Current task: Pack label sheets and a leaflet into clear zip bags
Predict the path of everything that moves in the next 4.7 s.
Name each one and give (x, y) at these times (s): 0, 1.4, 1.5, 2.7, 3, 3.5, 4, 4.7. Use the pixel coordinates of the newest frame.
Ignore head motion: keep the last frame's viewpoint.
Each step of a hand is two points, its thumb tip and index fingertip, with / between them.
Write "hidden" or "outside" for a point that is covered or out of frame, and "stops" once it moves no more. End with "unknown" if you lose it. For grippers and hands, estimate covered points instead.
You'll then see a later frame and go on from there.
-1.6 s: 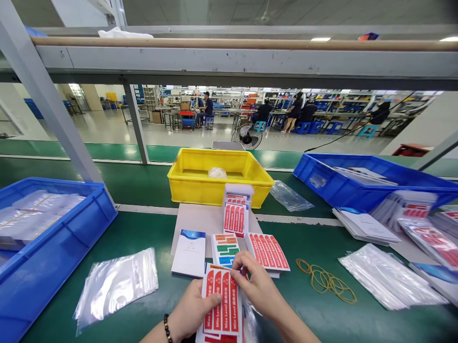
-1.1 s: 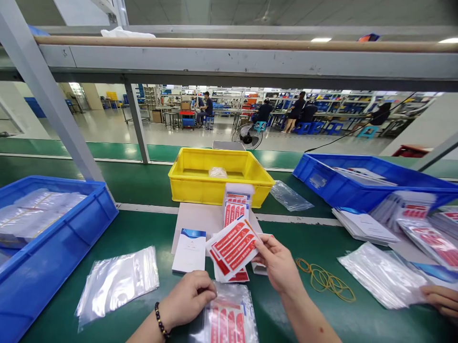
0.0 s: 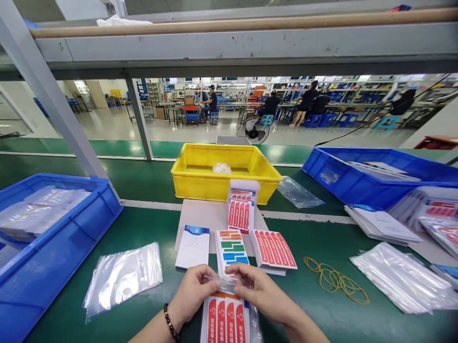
clear zip bag: hidden (125, 276) (125, 277) (217, 298) (214, 302) (224, 305) (221, 319) (253, 320)
white and blue leaflet: (193, 247) (193, 247) (193, 247) (193, 247) (193, 247) (193, 247) (193, 248) (217, 289)
left hand: (223, 284)/(217, 281) (134, 279)/(132, 287) (134, 280)/(134, 288) (218, 281)/(209, 295) (210, 267)/(205, 283) (206, 293)/(203, 299) (221, 320)/(214, 327) (212, 280)/(221, 277)
right hand: (235, 290)/(225, 277) (229, 279)/(233, 287) (226, 280)/(230, 287) (228, 272)/(229, 287) (222, 286)/(216, 285) (227, 289)/(237, 305) (198, 266)/(198, 265) (237, 236)/(237, 234)

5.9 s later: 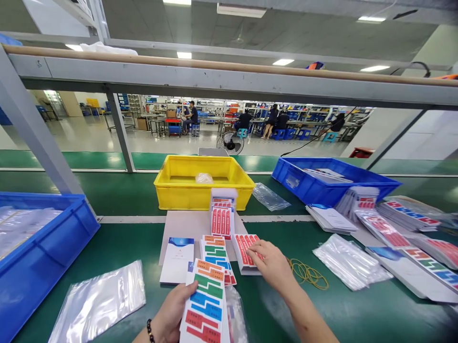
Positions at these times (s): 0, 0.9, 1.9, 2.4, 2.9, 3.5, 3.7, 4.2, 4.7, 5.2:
clear zip bag: (237, 317) (237, 317) (237, 317) (218, 321) (211, 317) (213, 318) (215, 319) (216, 319) (216, 322) hidden
multicolour label sheet: (205, 303) (194, 298) hidden hidden hidden hidden hidden hidden hidden hidden
red label sheet: (248, 249) (211, 282) (208, 304) (216, 266) (206, 328) (209, 332) (212, 332) (217, 330) stops
clear zip bag: hidden hidden hidden hidden hidden hidden hidden (100, 305) (103, 303) (198, 325)
left hand: (203, 279)/(208, 289) (192, 269)/(204, 280) (211, 302)/(216, 302) (205, 303)/(205, 311) (204, 289)/(203, 297) (207, 293)/(200, 299) (210, 297)/(205, 304) (178, 289)/(181, 296) (128, 296)/(122, 314) (207, 282)/(203, 303)
right hand: (246, 252)/(246, 255) (221, 276)/(229, 289) (219, 277)/(218, 272) (232, 251)/(231, 251) (212, 291)/(213, 300) (214, 297)/(217, 299) (211, 297)/(219, 304) (218, 292)/(223, 301) (218, 281)/(220, 293) (211, 296)/(198, 285)

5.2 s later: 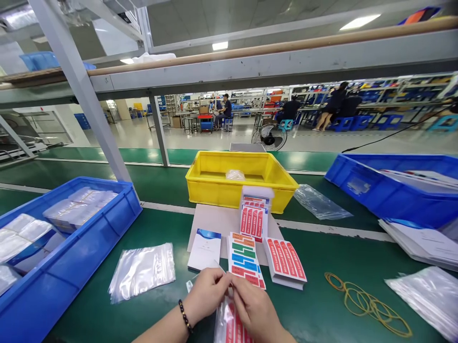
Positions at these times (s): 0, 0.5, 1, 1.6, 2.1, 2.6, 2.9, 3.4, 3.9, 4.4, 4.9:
clear zip bag: (220, 310) (220, 305) (229, 303) (234, 305) (260, 302) (260, 302) (260, 302) (260, 302) (260, 302) (260, 302) hidden
white and blue leaflet: (205, 250) (205, 250) (205, 250) (203, 250) (213, 256) (226, 279) (228, 283) hidden hidden hidden hidden
multicolour label sheet: (245, 257) (245, 257) (245, 257) (245, 257) (245, 257) (243, 250) (247, 238) (230, 277) (229, 278) (228, 280) (214, 294)
red label sheet: (286, 258) (286, 258) (286, 258) (286, 258) (286, 258) (286, 258) (286, 258) (286, 258) (279, 250) (281, 252) (224, 271)
left hand: (232, 275)/(227, 293) (231, 288)/(222, 301) (219, 268)/(224, 278) (225, 308)/(223, 322) (207, 256)/(232, 277) (222, 280)/(234, 282) (225, 284)/(231, 282) (225, 267)/(232, 272) (228, 268)/(229, 273) (228, 268)/(228, 273) (216, 255)/(230, 267)
right hand: (235, 289)/(223, 276) (236, 284)/(242, 301) (237, 287)/(229, 290) (214, 269)/(208, 261) (227, 263)/(221, 266) (250, 240)/(249, 241) (261, 221)/(258, 225) (239, 254)/(243, 264) (283, 271)/(280, 263) (297, 264)/(281, 259) (229, 294)/(224, 289)

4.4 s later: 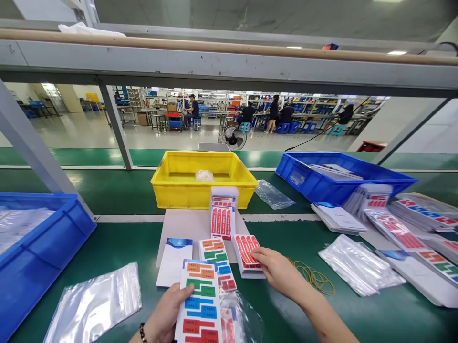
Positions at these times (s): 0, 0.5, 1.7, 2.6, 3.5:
clear zip bag: (241, 318) hidden (217, 333) (212, 322) (214, 325)
multicolour label sheet: (199, 303) (180, 328) hidden hidden hidden
red label sheet: (248, 251) (195, 289) (215, 285) (208, 338) (213, 339)
left hand: (200, 282)/(200, 286) (187, 270)/(202, 279) (207, 309)/(204, 315) (206, 301)/(196, 307) (145, 285)/(142, 305)
right hand: (262, 259)/(248, 256) (201, 315)/(196, 309) (225, 264)/(224, 260) (211, 305)/(213, 303) (220, 282)/(220, 289)

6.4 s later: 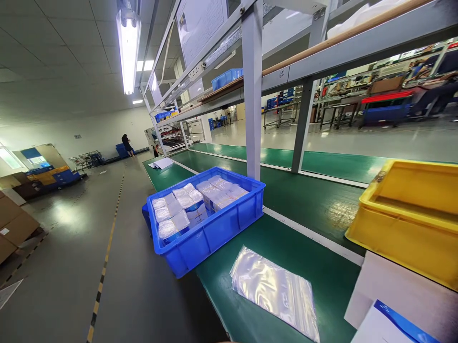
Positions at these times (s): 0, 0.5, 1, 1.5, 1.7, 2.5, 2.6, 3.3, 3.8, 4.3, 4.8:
white and blue leaflet: (394, 329) (394, 329) (394, 329) outside outside outside outside outside hidden hidden hidden

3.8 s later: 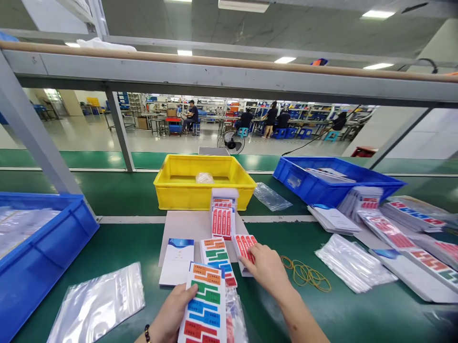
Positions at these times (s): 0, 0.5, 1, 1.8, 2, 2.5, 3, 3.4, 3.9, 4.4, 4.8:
clear zip bag: (235, 317) (235, 317) (235, 317) (235, 317) (235, 317) (235, 317) (235, 317) (235, 317) (218, 325) (218, 327) (219, 322)
multicolour label sheet: (203, 304) (207, 300) (204, 301) (199, 299) (198, 300) (199, 298) (188, 321) (187, 332) hidden hidden hidden
red label sheet: (246, 248) (247, 250) (248, 250) (246, 250) (246, 250) (246, 251) (199, 288) (202, 299) (214, 264) (215, 274) (218, 275)
left hand: (204, 282)/(208, 287) (204, 282)/(208, 287) (202, 280)/(206, 285) (200, 280)/(204, 285) (200, 280)/(204, 286) (201, 279)/(204, 285) (188, 268)/(204, 278) (199, 284)/(206, 288) (205, 310)/(209, 320) (206, 299)/(203, 307) (207, 303)/(206, 310)
right hand: (245, 254)/(250, 259) (251, 264)/(251, 262) (252, 260)/(251, 264) (243, 264)/(249, 268) (244, 266)/(248, 268) (250, 263)/(248, 267) (206, 313)/(194, 306) (220, 273)/(216, 262) (230, 252)/(233, 249) (224, 258)/(226, 251) (228, 258)/(229, 252)

